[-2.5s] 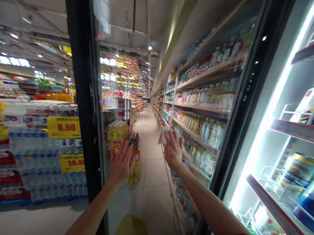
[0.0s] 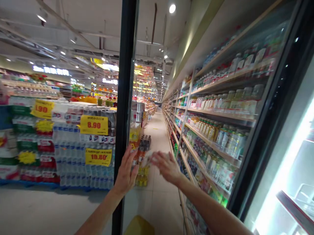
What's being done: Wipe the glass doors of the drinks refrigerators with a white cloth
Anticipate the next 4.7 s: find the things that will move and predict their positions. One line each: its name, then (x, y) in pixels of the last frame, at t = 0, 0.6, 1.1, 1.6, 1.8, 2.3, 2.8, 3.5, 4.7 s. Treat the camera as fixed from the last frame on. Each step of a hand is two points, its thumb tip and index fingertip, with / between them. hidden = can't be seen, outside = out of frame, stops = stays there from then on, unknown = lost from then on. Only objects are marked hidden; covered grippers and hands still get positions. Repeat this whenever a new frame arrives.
white cloth: (150, 158) (207, 147) (205, 149) (202, 143) (211, 142) (234, 142) (242, 146) (238, 135) (224, 125)
left hand: (135, 164)/(135, 151) (154, 162)/(157, 153) stops
right hand: (161, 165)/(153, 160) (202, 160)/(205, 149) (201, 160)/(202, 150) (198, 153)/(198, 142) (201, 150)/(203, 141) (219, 148)/(223, 141) (228, 148)/(233, 141) (229, 141)/(229, 133) (214, 135)/(214, 126)

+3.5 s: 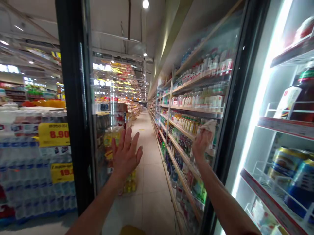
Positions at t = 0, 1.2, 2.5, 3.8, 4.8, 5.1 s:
white cloth: (208, 128) (195, 120) (116, 111) (154, 133) (168, 125) (142, 83)
left hand: (141, 146)/(138, 132) (139, 146)/(137, 133) (125, 113)/(118, 97) (152, 139)/(161, 130) (163, 130)/(172, 122) (150, 98)/(154, 84)
right hand: (201, 135)/(201, 127) (187, 130)/(187, 122) (174, 126)/(176, 113) (175, 127)/(175, 116) (178, 128)/(180, 116) (177, 128)/(180, 116)

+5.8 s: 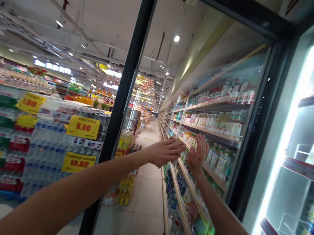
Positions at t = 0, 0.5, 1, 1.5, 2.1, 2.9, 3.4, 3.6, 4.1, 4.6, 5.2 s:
white cloth: (174, 151) (177, 149) (182, 136) (184, 140) (180, 126) (189, 135) (190, 143) (190, 131) (189, 123) (215, 131) (241, 138)
left hand: (171, 153)/(180, 147) (172, 153)/(181, 148) (178, 145)/(187, 138) (180, 143)/(188, 137) (178, 131)/(187, 120) (184, 140)/(193, 131) (186, 152)/(196, 142) (184, 141)/(192, 128) (178, 138)/(187, 119) (173, 129)/(177, 114) (171, 128)/(174, 115)
right hand: (193, 147)/(196, 137) (193, 147)/(196, 137) (194, 148)/(197, 137) (194, 148)/(197, 138) (195, 149)/(199, 138) (195, 148)/(196, 138) (196, 149)/(200, 138) (196, 149)/(201, 138) (178, 138)/(185, 123) unknown

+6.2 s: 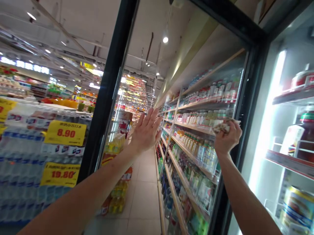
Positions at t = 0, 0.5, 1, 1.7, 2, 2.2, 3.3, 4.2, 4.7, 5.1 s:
white cloth: (225, 127) (206, 134) (208, 144) (202, 146) (193, 153) (208, 150) (191, 162) (207, 169) (205, 167) (173, 167)
left hand: (160, 130)/(162, 118) (160, 131)/(163, 117) (160, 142)/(163, 127) (154, 162)/(159, 149) (154, 161)/(158, 148) (153, 161)/(158, 148) (153, 159)/(157, 147) stops
right hand: (217, 133)/(221, 121) (199, 141)/(200, 130) (203, 151)/(205, 140) (197, 153)/(202, 141) (189, 159)/(190, 148) (200, 158)/(205, 146) (190, 169)/(193, 157) (202, 170)/(207, 159) (197, 171)/(200, 160) (174, 174)/(170, 161)

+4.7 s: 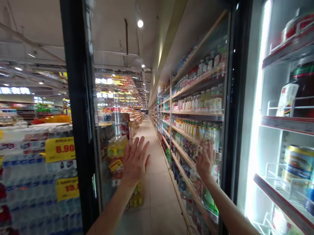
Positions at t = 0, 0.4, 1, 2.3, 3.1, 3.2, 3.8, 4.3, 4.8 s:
white cloth: (204, 148) (172, 156) (184, 145) (200, 124) (192, 146) (215, 144) (210, 137) (206, 128) (210, 125)
right hand: (197, 154)/(199, 143) (175, 162)/(168, 151) (184, 152)/(181, 141) (194, 132)/(196, 121) (186, 159)/(184, 148) (207, 150)/(210, 140) (204, 141)/(207, 130) (200, 138)/(200, 126) (204, 131)/(205, 121)

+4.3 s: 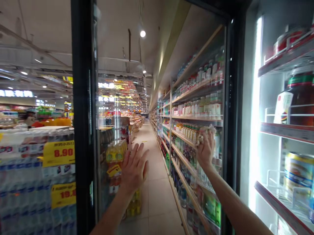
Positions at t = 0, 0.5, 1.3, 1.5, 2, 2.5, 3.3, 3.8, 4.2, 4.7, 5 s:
white cloth: (205, 134) (209, 131) (173, 122) (174, 131) (161, 134) (157, 131) (182, 117) (165, 123) (121, 96) (127, 95) (169, 133)
left hand: (146, 161)/(150, 151) (146, 161)/(150, 151) (146, 161)/(150, 151) (145, 161)/(149, 152) (145, 161)/(149, 152) (145, 161)/(149, 152) (144, 162)/(148, 151) (175, 136)/(172, 122) (137, 113)/(133, 100) (143, 110)/(142, 95) (166, 141)/(173, 130)
right hand: (199, 144)/(199, 132) (204, 137)/(204, 127) (174, 133)/(171, 121) (177, 140)/(171, 130) (168, 140)/(161, 130) (162, 138)/(156, 128) (173, 132)/(173, 118) (173, 141)/(176, 125) (178, 132)/(185, 119) (182, 135)/(185, 122) (183, 135)/(185, 122)

